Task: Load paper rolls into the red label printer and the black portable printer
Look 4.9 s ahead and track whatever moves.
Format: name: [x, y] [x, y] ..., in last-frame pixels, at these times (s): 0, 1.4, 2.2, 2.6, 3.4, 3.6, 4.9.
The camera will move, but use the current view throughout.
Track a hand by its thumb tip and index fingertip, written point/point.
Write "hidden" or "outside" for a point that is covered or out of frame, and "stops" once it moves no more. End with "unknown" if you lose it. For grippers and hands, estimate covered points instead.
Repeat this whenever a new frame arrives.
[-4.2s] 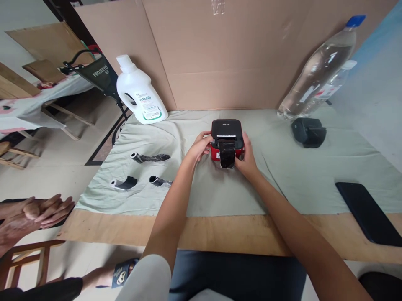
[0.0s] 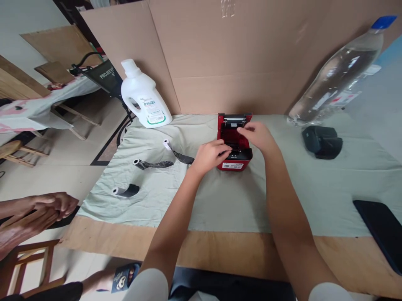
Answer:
red label printer: [235, 145] [234, 149] [234, 150] [234, 149] [235, 149] [235, 149] [213, 138]
white paper roll with black tail: [168, 145] [168, 145] [168, 145] [168, 145] [167, 145] [164, 143] [149, 182]
left hand: [229, 151]/[232, 152] [219, 145]/[220, 135] [220, 145]/[220, 136] [219, 142]/[220, 136] [163, 147]/[169, 137] [164, 146]/[168, 140] [201, 135]/[202, 132]
right hand: [237, 130]/[241, 135] [246, 143]/[244, 130] [246, 142]/[242, 131] [252, 140]/[244, 133] [248, 145]/[246, 134] [248, 145]/[246, 134] [212, 159]/[219, 134]

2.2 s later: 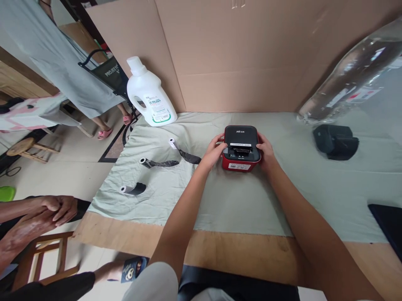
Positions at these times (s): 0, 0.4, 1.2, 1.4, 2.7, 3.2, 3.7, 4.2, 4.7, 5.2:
red label printer: [241, 149] [241, 148] [242, 148] [241, 148] [220, 137] [165, 128] stops
black portable printer: [335, 141] [335, 141] [335, 141] [335, 141] [335, 141] [335, 141] [335, 141] [334, 139] [283, 147] [239, 154]
white paper roll with black tail: [173, 145] [173, 145] [173, 143] [169, 142] [155, 181] stops
left hand: [227, 144]/[227, 134] [226, 141]/[226, 134] [168, 146]/[174, 135] [170, 145]/[173, 139] [207, 134]/[208, 131] unknown
right hand: [254, 141]/[250, 129] [261, 140]/[251, 132] [256, 144]/[254, 133] [256, 144]/[254, 133] [218, 158]/[226, 133] [167, 143]/[170, 118] [185, 143]/[188, 124] [322, 151]/[355, 134] unknown

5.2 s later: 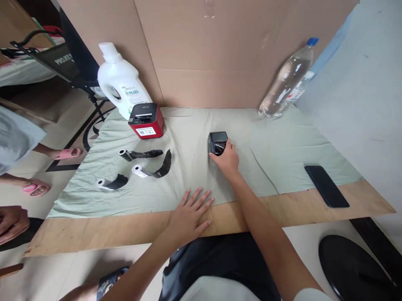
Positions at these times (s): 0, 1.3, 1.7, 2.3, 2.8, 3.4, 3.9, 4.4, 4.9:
paper roll with curled black tail: hidden [222, 153] [222, 153] [222, 153] [222, 153] [220, 142] [187, 135] [123, 185] [134, 182]
left hand: [210, 220]/[214, 199] [211, 143]/[210, 140] [210, 144]/[210, 139] [210, 143]/[214, 138] [210, 135]/[209, 129] [217, 141]/[220, 138] [188, 141]/[184, 138] [128, 188]/[124, 183] [135, 173]/[136, 163]
right hand: [213, 153]/[228, 138] [229, 137]/[225, 134] stops

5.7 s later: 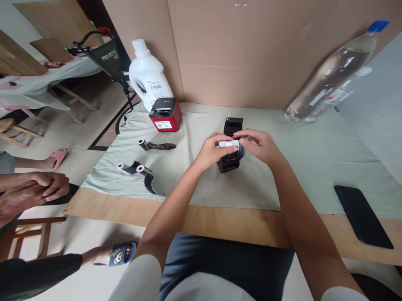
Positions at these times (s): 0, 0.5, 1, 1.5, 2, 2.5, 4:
black portable printer: [232, 136] [232, 136] [232, 136] [232, 136] [232, 136] [232, 136] [231, 144]
white paper roll with black tail: [229, 145] [227, 150] [236, 134] [233, 138] [232, 138] [233, 139] [237, 157]
left hand: [237, 149]/[232, 142] [237, 151]/[220, 140] [240, 161]/[231, 152] [238, 163]/[231, 153] [237, 163]/[231, 154] [235, 163]/[229, 153] [224, 158]/[225, 142]
right hand: [240, 139]/[233, 137] [232, 152]/[224, 147] [240, 137]/[234, 134] [236, 139]/[233, 136] [234, 138]/[228, 136] [237, 129]/[240, 124] [237, 137]/[237, 139]

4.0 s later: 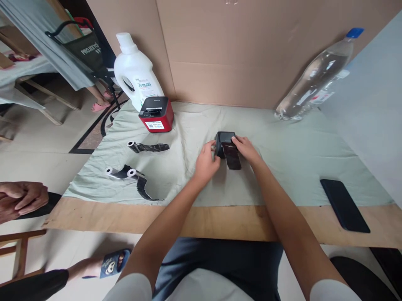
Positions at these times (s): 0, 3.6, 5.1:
red label printer: [156, 115] [228, 144] [227, 141]
black portable printer: [226, 145] [299, 131] [299, 131]
left hand: [219, 158]/[220, 142] [214, 146]/[213, 136] [214, 145]/[212, 135]
right hand: [231, 137]/[231, 139] [224, 160]/[247, 136] [233, 131]/[227, 132]

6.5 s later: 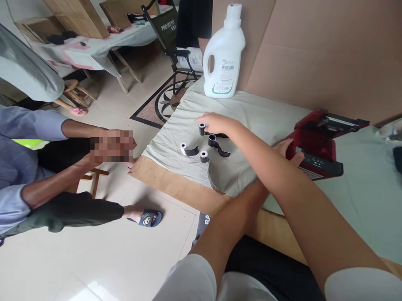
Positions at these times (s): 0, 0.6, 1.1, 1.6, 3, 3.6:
red label printer: [317, 149] [308, 158] [315, 147] [315, 147] [311, 155] [313, 156]
paper roll with long black tail: [203, 129] [303, 129] [314, 154] [309, 158] hidden hidden
left hand: [303, 152]/[295, 137] [296, 149]/[299, 145] [306, 167]/[319, 160] [306, 172]/[318, 170] [296, 152]/[299, 149] [309, 158]/[315, 154]
right hand: [207, 130]/[198, 124] [313, 135]/[316, 130] [323, 149]/[317, 145] [312, 149]/[308, 147] [336, 156]/[340, 144] [339, 158]/[336, 148]

